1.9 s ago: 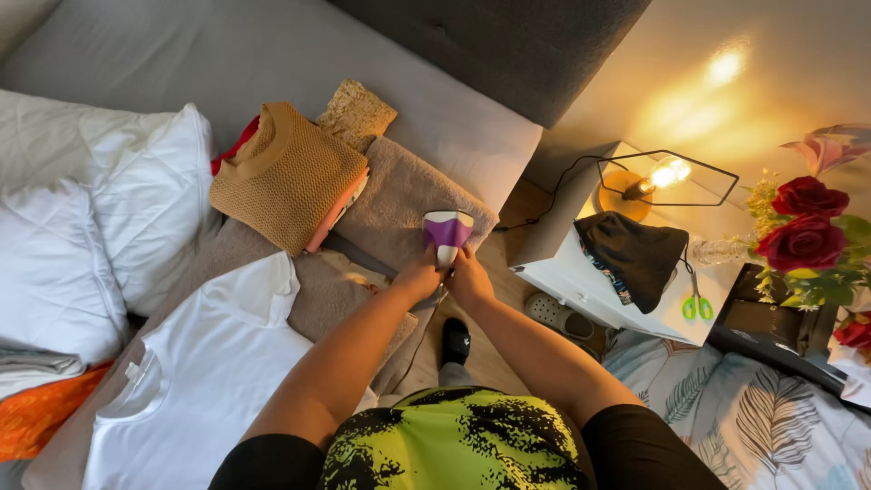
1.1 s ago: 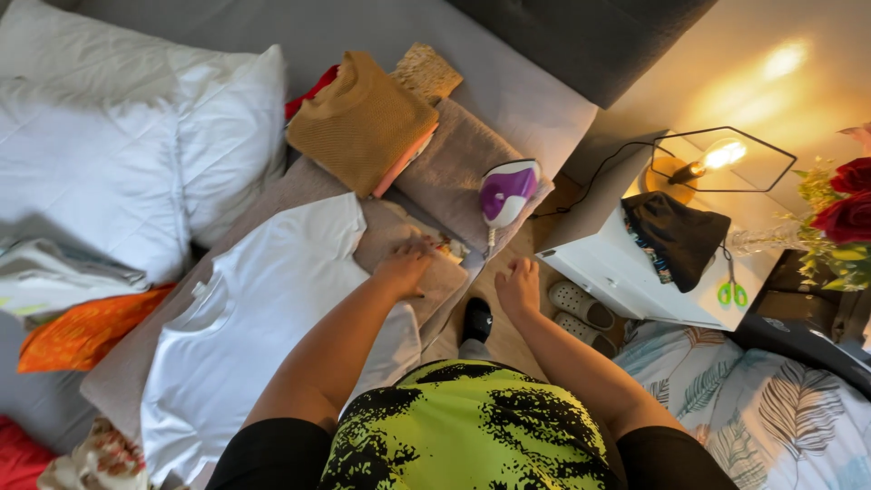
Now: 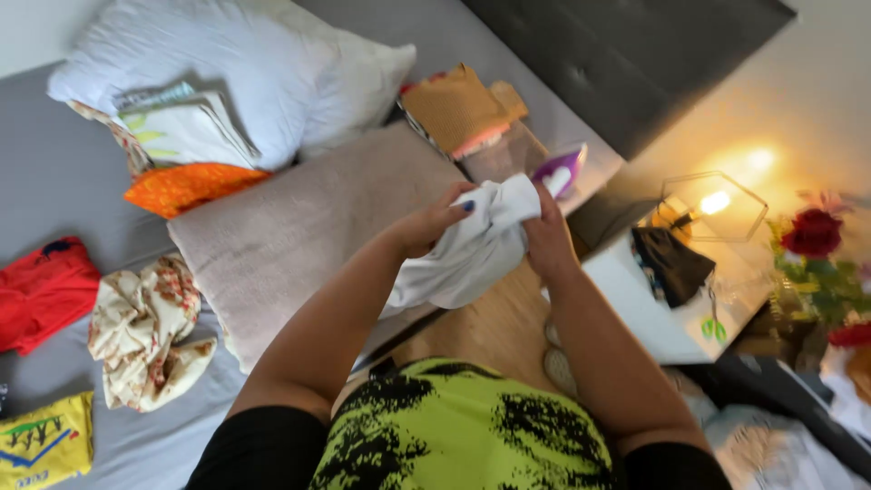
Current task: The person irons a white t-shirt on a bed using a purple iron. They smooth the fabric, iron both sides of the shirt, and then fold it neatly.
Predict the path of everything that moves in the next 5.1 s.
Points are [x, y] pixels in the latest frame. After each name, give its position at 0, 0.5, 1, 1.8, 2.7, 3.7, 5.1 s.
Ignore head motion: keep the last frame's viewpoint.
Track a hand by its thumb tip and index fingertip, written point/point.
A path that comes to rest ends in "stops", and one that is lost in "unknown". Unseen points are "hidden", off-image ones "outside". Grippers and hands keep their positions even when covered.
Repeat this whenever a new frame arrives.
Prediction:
white t-shirt: [467, 245] [541, 324] [559, 326] [349, 254] [329, 245] [343, 247] [324, 254]
left hand: [467, 204]/[474, 187] [536, 254]/[539, 236] [495, 280]/[475, 230] [246, 212]/[222, 195] [392, 314]/[397, 299] [303, 324]/[280, 328] [227, 253]/[225, 256]
right hand: [517, 200]/[511, 192] [569, 322]/[569, 306] [651, 261]/[645, 255] [428, 131]/[414, 123] [443, 289]/[450, 272] [374, 324]/[364, 315] [375, 166]/[375, 150]

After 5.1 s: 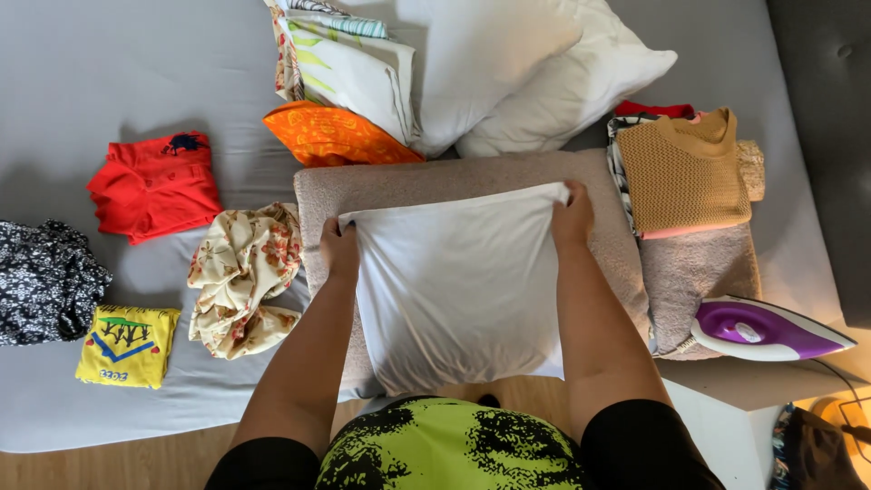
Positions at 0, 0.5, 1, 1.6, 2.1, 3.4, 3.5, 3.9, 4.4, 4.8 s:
purple and white iron: [762, 331] [762, 331] [762, 331] [777, 332] [781, 334] [447, 409] [445, 397] [434, 354] [396, 325] [375, 308]
white t-shirt: [460, 289] [468, 291] [496, 314] [496, 314] [496, 314] [496, 314] [496, 314] [496, 314] [494, 295] [487, 293]
left hand: [355, 222]/[352, 224] [451, 276]/[454, 237] [520, 305]/[529, 267] [712, 358]/[723, 322] [750, 359]/[743, 330] [470, 391]/[456, 372] [468, 380]/[453, 363] [432, 334]/[434, 329] [382, 287]/[375, 283] [373, 254]/[370, 256]
right hand: [557, 202]/[566, 182] [477, 250]/[486, 220] [529, 299]/[534, 263] [711, 355]/[725, 343] [748, 358]/[758, 342] [455, 391]/[459, 346] [452, 382]/[454, 338] [433, 344]/[442, 304] [403, 317]/[412, 284] [385, 303]/[395, 274]

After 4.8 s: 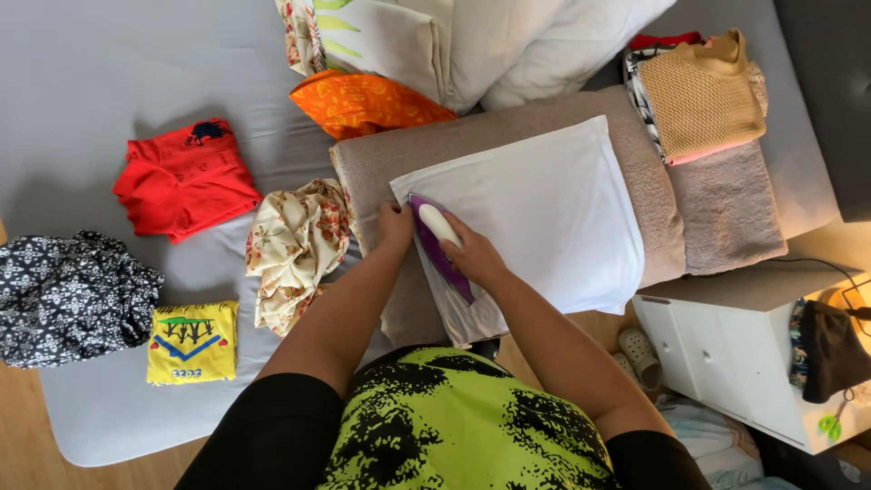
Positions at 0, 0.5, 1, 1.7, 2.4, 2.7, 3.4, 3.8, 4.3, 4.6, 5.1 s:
purple and white iron: [441, 245] [430, 238] [477, 258] [528, 257] [538, 250] [540, 255] [549, 278] [556, 277] [556, 257] [558, 243] [551, 227]
white t-shirt: [524, 229] [530, 235] [554, 266] stops
left hand: [405, 206]/[400, 209] [399, 198]/[399, 195] [466, 244]/[451, 208] [479, 230]/[450, 216] [488, 249]/[465, 237] [493, 258]/[483, 254] [537, 271]/[518, 255] [549, 276]/[529, 257] [545, 258]/[525, 242] [536, 245]/[523, 229] [527, 222]/[513, 207]
right hand: [443, 243]/[445, 216] [435, 238]/[439, 210] [479, 244]/[482, 218] [505, 238]/[501, 211] [505, 233]/[503, 197] [505, 235]/[500, 196] [522, 251]/[525, 233] [528, 255]/[531, 237] [526, 239]/[525, 219] [524, 228]/[521, 214] [517, 203]/[514, 194]

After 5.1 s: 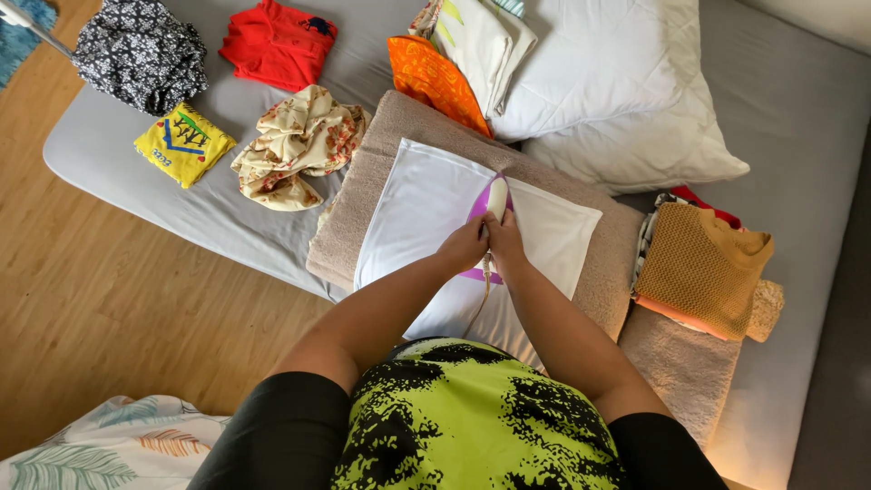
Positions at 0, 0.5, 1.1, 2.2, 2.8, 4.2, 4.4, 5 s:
purple and white iron: [491, 226] [487, 237] [469, 268] [490, 238] [496, 275] [557, 245] [558, 241] [563, 316]
left hand: [487, 235]/[487, 221] [477, 259]/[477, 248] [467, 298]/[469, 283] [491, 259]/[495, 245] [496, 303]/[499, 284] [560, 260]/[561, 245] [560, 260]/[561, 243] [487, 307]/[495, 291]
right hand: [489, 211]/[494, 208] [482, 230]/[487, 228] [466, 265]/[480, 263] [490, 225]/[501, 222] [495, 266]/[509, 264] [563, 230]/[570, 231] [563, 229]/[569, 230] [575, 310]/[577, 312]

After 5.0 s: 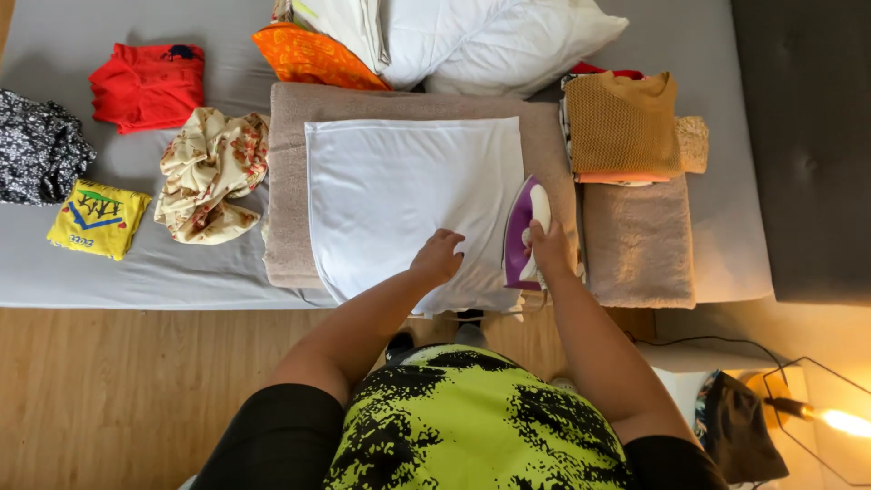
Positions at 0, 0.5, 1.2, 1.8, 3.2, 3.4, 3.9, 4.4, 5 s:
purple and white iron: [528, 233] [544, 272] [548, 259] [418, 259] [332, 212] [333, 215] [327, 188] [381, 202] [458, 205]
white t-shirt: [412, 211] [417, 207] [408, 201] [403, 210] [405, 198] [405, 197] [396, 192] [382, 203] [382, 203]
left hand: [460, 255]/[461, 239] [510, 267]/[518, 254] [496, 295]/[494, 287] [362, 247]/[359, 221] [325, 167]/[324, 170] [315, 162]/[319, 164] [312, 173]/[317, 170] [364, 211]/[362, 183] [431, 238]/[431, 206]
right hand: [535, 222]/[539, 224] [549, 277]/[557, 275] [547, 270]/[554, 261] [414, 267]/[425, 249] [325, 213]/[342, 208] [329, 219]/[346, 215] [321, 188]/[339, 186] [373, 204]/[393, 200] [455, 200]/[469, 197]

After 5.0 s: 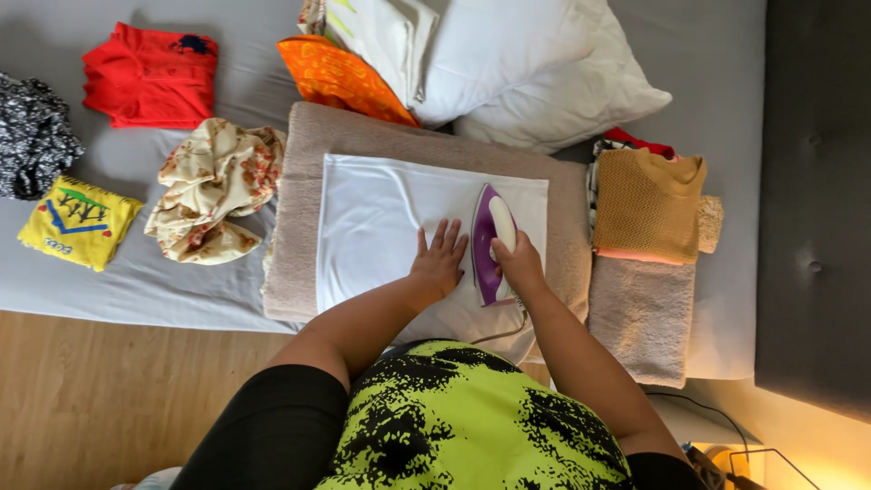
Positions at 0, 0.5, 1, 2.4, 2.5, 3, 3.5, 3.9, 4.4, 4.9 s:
purple and white iron: [494, 245] [532, 253] [542, 275] [408, 318] [392, 307] [351, 256] [338, 263] [453, 285] [511, 291] [623, 309]
white t-shirt: [429, 245] [429, 245] [429, 245] [444, 249] [447, 248] [441, 238] [437, 229] stops
left hand: [460, 272]/[463, 238] [504, 278]/[505, 242] [484, 326]/[502, 297] [346, 279]/[328, 264] [343, 270]/[332, 262] [326, 263]/[325, 260] [319, 251]/[321, 248] [426, 301]/[436, 266] [491, 313]/[487, 276] [591, 334]/[608, 306]
right hand: [494, 242]/[504, 238] [536, 250]/[543, 253] [541, 269]/[549, 273] [400, 333]/[411, 322] [385, 325]/[399, 315] [345, 265]/[362, 263] [330, 274]/[354, 268] [448, 287]/[464, 294] [504, 293]/[519, 294] [619, 319]/[629, 323]

